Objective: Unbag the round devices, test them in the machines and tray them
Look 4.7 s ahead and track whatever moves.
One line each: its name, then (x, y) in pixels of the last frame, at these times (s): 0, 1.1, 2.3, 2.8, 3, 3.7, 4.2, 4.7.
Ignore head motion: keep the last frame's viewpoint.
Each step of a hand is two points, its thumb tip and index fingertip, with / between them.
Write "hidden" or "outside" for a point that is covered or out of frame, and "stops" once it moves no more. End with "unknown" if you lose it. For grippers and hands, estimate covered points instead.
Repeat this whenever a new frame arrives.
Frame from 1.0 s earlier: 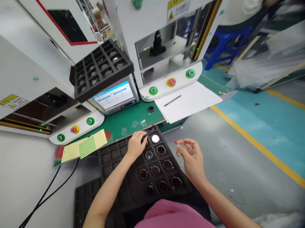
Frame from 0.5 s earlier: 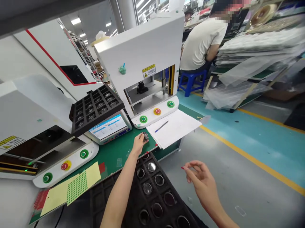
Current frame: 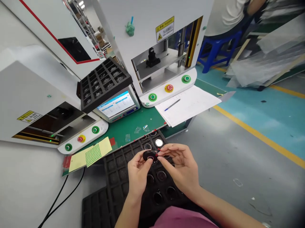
round black watch device: (150, 156) (143, 176) (117, 173) (122, 174) (123, 172) (129, 167) (130, 169) (134, 168)
clear film with blue tab: (146, 128) (146, 128) (146, 128) (143, 126) (142, 133) (139, 167) (138, 167) hidden
left hand: (154, 157)/(152, 153) (147, 178)/(148, 171) (116, 170)/(119, 170) (123, 171)/(126, 168) (121, 171)/(125, 167) (126, 166)/(132, 161) (122, 172)/(131, 162) (129, 169)/(135, 166)
right hand: (159, 156)/(169, 151) (153, 176)/(157, 170) (139, 125)/(138, 123) (137, 124)/(136, 121) (138, 133)/(138, 126) (139, 167)/(141, 158) (136, 171)/(138, 164) (139, 163)/(145, 154)

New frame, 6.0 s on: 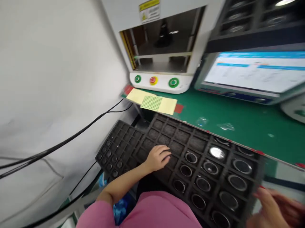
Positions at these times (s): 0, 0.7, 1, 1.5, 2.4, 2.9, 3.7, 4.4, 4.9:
round black watch device: hidden (108, 143) (112, 137) (176, 156) (205, 159) (233, 181) (226, 178) (251, 201) (244, 200)
clear film with blue tab: hidden hidden hidden (177, 153) (284, 134) (277, 135) stops
left hand: (168, 157)/(170, 154) (109, 139)/(108, 139) (112, 132)/(114, 132) (169, 149)/(182, 154) (212, 163)/(210, 155) (223, 179)/(223, 165) (227, 190)/(232, 158) (229, 216)/(249, 181) (229, 218)/(249, 184)

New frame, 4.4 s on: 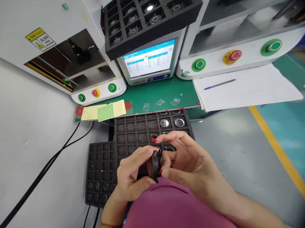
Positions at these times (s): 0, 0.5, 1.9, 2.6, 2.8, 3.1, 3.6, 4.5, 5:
round black watch device: (154, 165) (153, 166) (151, 157) (162, 156) (163, 154) (159, 170) (166, 179) (134, 107) (137, 110)
left hand: (154, 184)/(152, 151) (155, 185)/(151, 153) (152, 155)/(161, 154) (165, 163)/(173, 158) (166, 162)/(175, 158) (148, 155)/(168, 170) (157, 158)/(172, 175) (133, 101)/(133, 100) (123, 139)/(122, 138)
right hand: (160, 169)/(165, 142) (158, 171)/(162, 143) (157, 150)/(157, 140) (161, 151)/(162, 149) (163, 146)/(163, 144) (195, 158)/(203, 145) (178, 167)/(197, 162) (209, 131)/(224, 134) (162, 151)/(169, 153)

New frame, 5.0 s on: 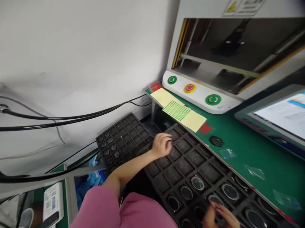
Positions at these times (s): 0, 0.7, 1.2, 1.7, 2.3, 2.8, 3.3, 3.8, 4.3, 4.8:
round black watch device: hidden (121, 166) (121, 164) (154, 153) (235, 194) (243, 195) outside outside hidden outside
clear film with blue tab: hidden hidden hidden (154, 152) outside outside outside stops
left hand: (173, 139)/(171, 137) (125, 163)/(123, 160) (126, 163)/(124, 160) (152, 146)/(156, 150) (233, 189)/(227, 182) (241, 188)/(233, 179) (304, 222)/(268, 220) outside outside unknown
right hand: (209, 201)/(213, 211) (190, 186)/(195, 197) (194, 189)/(198, 198) (202, 186)/(211, 188) outside outside outside outside unknown

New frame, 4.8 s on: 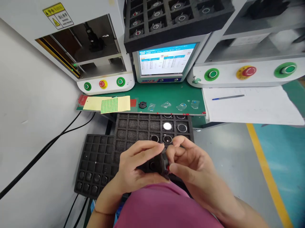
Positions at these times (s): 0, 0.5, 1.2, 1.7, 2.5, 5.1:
round black watch device: (161, 164) (162, 162) (153, 155) (164, 156) (168, 170) (165, 160)
left hand: (169, 180)/(166, 146) (170, 188)/(167, 147) (155, 150)/(159, 156) (169, 161)/(174, 159) (162, 151)/(173, 175) unknown
right hand: (167, 163)/(175, 150) (165, 165)/(169, 144) (166, 149)/(160, 142) (166, 152)/(163, 144) (168, 188)/(194, 156) (152, 171)/(171, 160)

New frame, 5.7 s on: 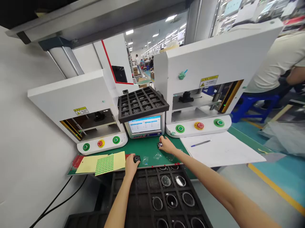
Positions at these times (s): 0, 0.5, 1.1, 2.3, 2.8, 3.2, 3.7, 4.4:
round black watch device: (137, 158) (146, 164) outside outside outside (173, 221) (183, 149) (156, 140)
round black watch device: (160, 145) (162, 146) (162, 146) (162, 146) (162, 146) (162, 146) (162, 146) (142, 146)
left hand: (138, 156)/(136, 154) (148, 164)/(145, 163) outside (160, 225)/outside (162, 225)/outside (164, 207)/outside (163, 151)/(166, 153) (145, 145)/(143, 142)
right hand: (155, 143)/(155, 139) (152, 167)/(151, 160) outside/(179, 210) outside/(180, 224) outside outside (178, 155)/(186, 153) (152, 140)/(152, 137)

